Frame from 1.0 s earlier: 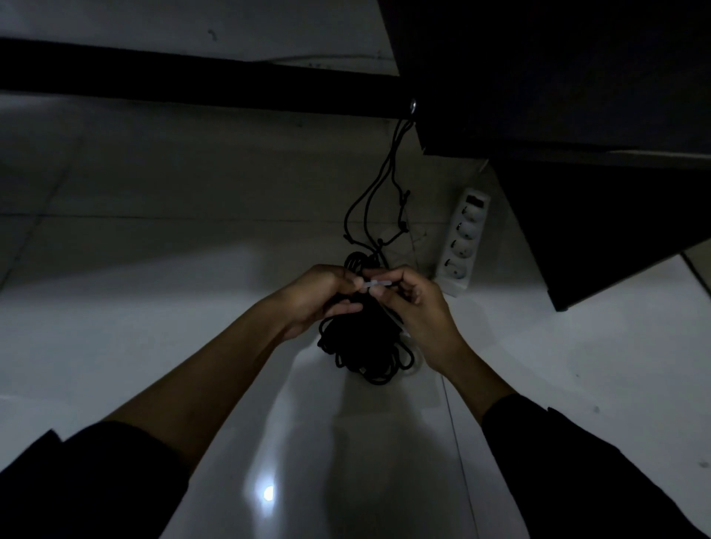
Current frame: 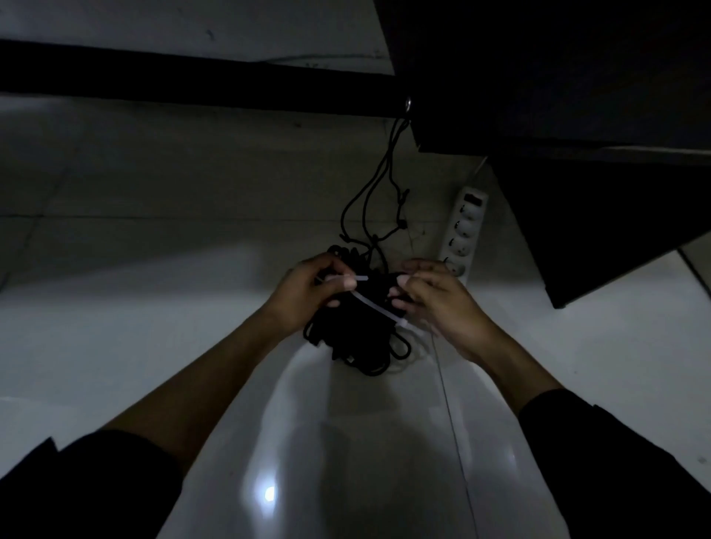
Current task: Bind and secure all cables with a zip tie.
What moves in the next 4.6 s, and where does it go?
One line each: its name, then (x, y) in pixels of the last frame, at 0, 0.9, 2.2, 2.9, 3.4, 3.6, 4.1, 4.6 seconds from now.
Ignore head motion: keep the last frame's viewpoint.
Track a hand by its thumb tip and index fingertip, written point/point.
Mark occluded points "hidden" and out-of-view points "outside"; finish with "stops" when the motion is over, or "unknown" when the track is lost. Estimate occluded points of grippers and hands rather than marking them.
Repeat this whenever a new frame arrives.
bundle of black cables: (359, 317) (359, 317) (359, 317) (374, 316) (371, 311) (347, 294) (224, 169) (178, 3)
white zip tie: (360, 295) (379, 293) (368, 296) (363, 298) (356, 291) (334, 270) (238, 166) (218, 19)
left hand: (356, 281)/(357, 280) (372, 290)/(370, 287) (356, 300)/(357, 293) (360, 299)/(355, 276) (352, 290)/(355, 299) (322, 265)/(331, 274) (204, 154)/(235, 175) (160, 38)/(187, 50)
right hand: (398, 275)/(394, 291) (392, 276)/(393, 293) (406, 277)/(419, 293) (423, 243)/(409, 280) (393, 309)/(394, 322) (370, 298)/(367, 302) (277, 198)/(265, 192) (221, 34)/(226, 42)

